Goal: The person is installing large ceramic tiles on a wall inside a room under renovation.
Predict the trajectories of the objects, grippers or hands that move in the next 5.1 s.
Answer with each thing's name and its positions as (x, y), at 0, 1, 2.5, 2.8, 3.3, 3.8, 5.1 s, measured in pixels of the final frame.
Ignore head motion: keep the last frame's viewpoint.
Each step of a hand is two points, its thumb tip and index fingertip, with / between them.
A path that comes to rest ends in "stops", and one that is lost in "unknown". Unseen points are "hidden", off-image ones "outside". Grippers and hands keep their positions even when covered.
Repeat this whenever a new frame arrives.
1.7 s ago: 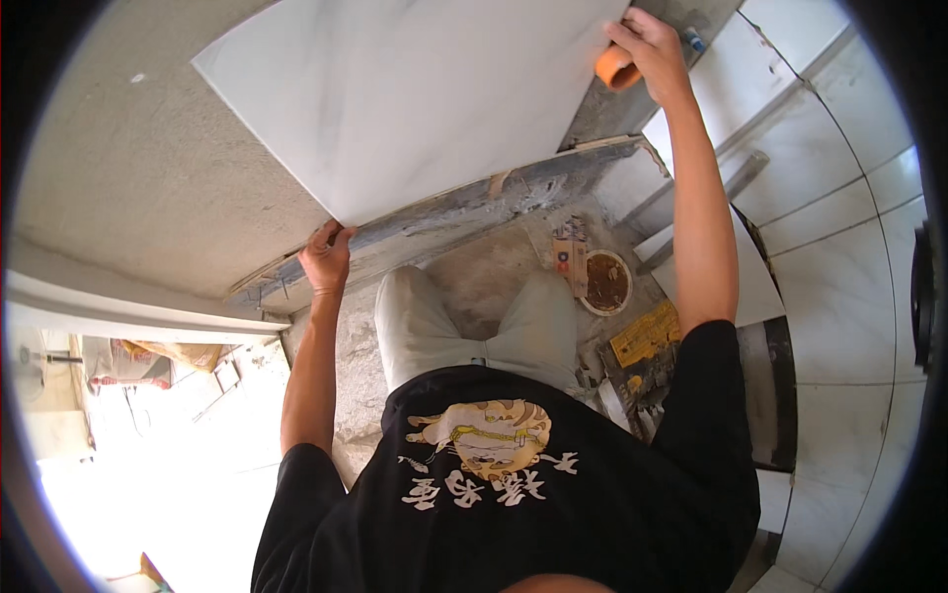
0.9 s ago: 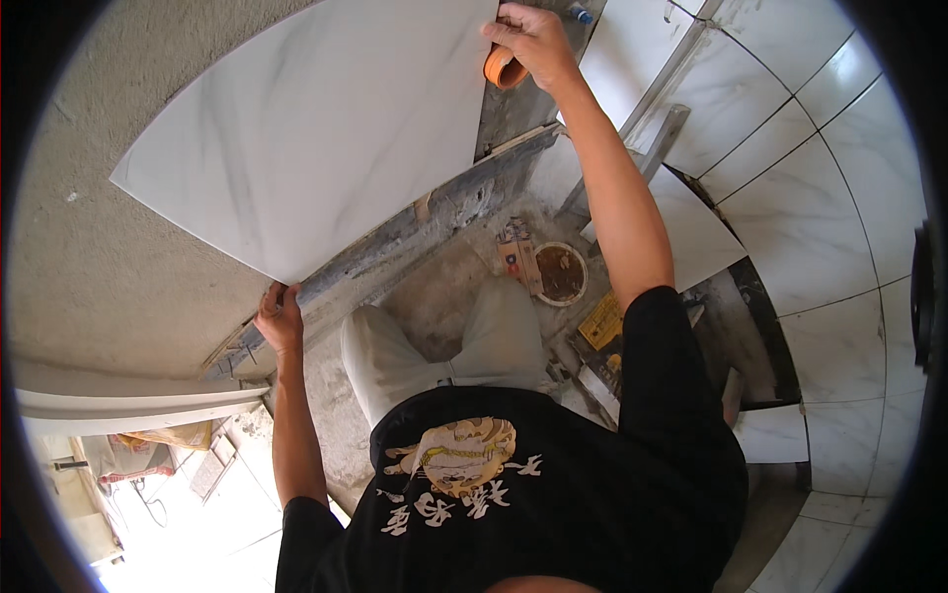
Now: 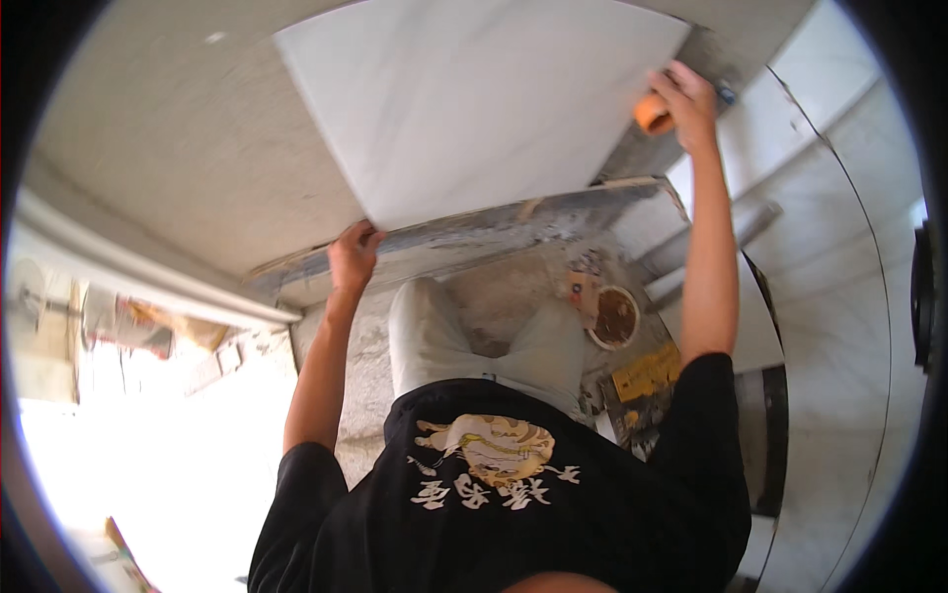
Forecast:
large white marble-look tile: (481, 104) (481, 92) (463, 120) (468, 117) (473, 118) (478, 122) (467, 92)
left hand: (376, 235)/(372, 228) (303, 147)/(280, 120) (255, 42)/(256, 32) (274, 39)/(275, 31) (275, 36)/(275, 32) (272, 43)/(269, 21) (294, 28)/(287, 15)
right hand: (646, 71)/(648, 74) (638, 69)/(637, 65) (646, 65)/(641, 55) (648, 66)/(644, 59) (647, 66)/(643, 60) (647, 67)/(643, 61) (507, 333)/(516, 328)

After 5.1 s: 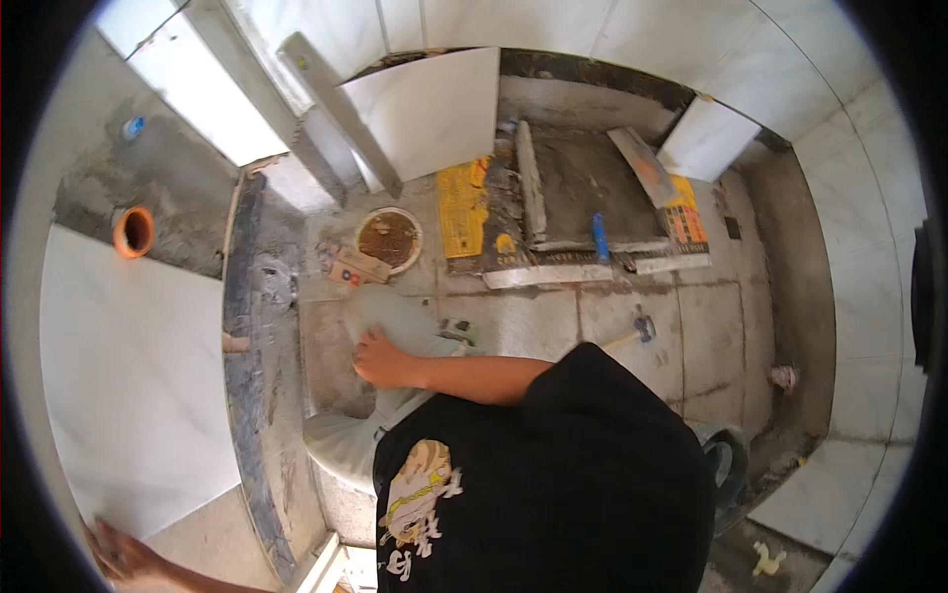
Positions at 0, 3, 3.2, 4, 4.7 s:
right hand: (365, 371)/(364, 360) (400, 354)/(393, 330) (411, 359)/(396, 331) (402, 382)/(396, 371) (408, 371)/(400, 366)

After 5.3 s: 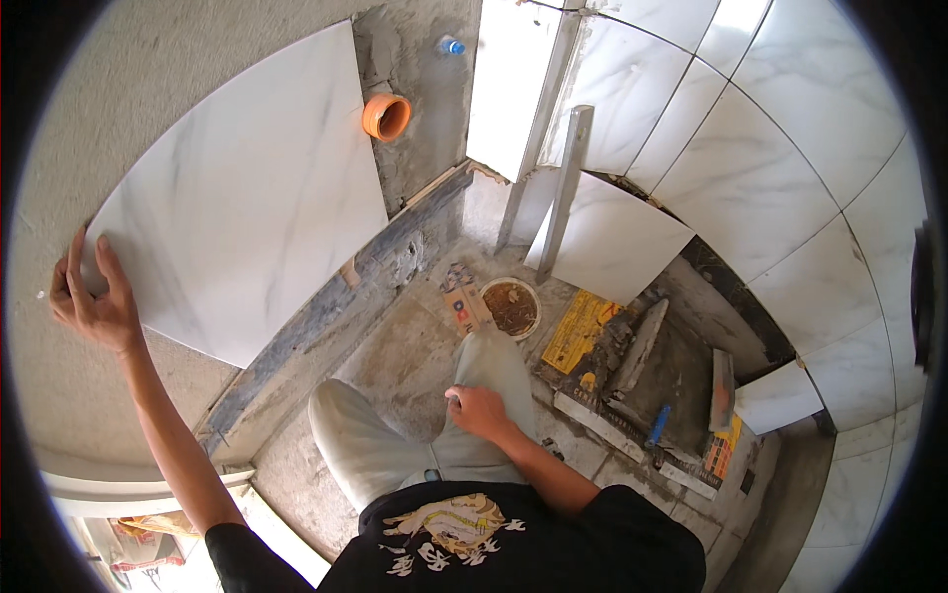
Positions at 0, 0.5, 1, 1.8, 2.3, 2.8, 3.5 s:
large white marble-look tile: (249, 200) (239, 195) (245, 200) (253, 205) (230, 218) (212, 229) (200, 250)
metal spirit level: (566, 190) (566, 190) (566, 190) (568, 188) (657, 244) (663, 230) (252, 409)
right hand: (453, 404)/(450, 397) (453, 401)/(450, 395) (479, 330)/(476, 325) (552, 183)/(569, 172) (662, 210)/(692, 213) (661, 212)/(686, 208) (258, 452)/(254, 428)

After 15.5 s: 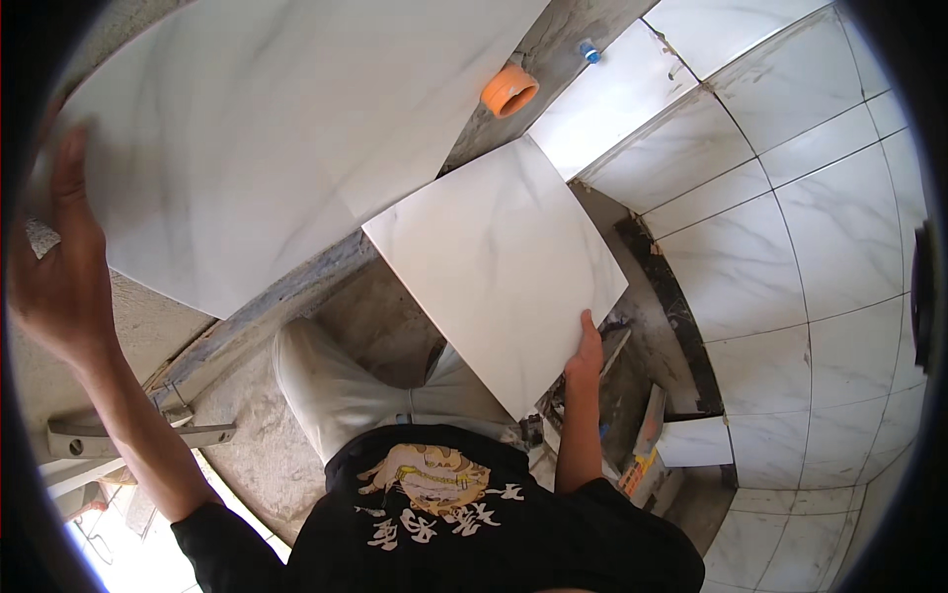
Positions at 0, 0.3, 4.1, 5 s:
smaller white marble-look tile: (496, 270) (497, 270) (587, 252) (595, 257)
right hand: (586, 309)/(572, 303) (584, 310)/(570, 305) (612, 243)/(613, 232) (623, 249)/(624, 241)

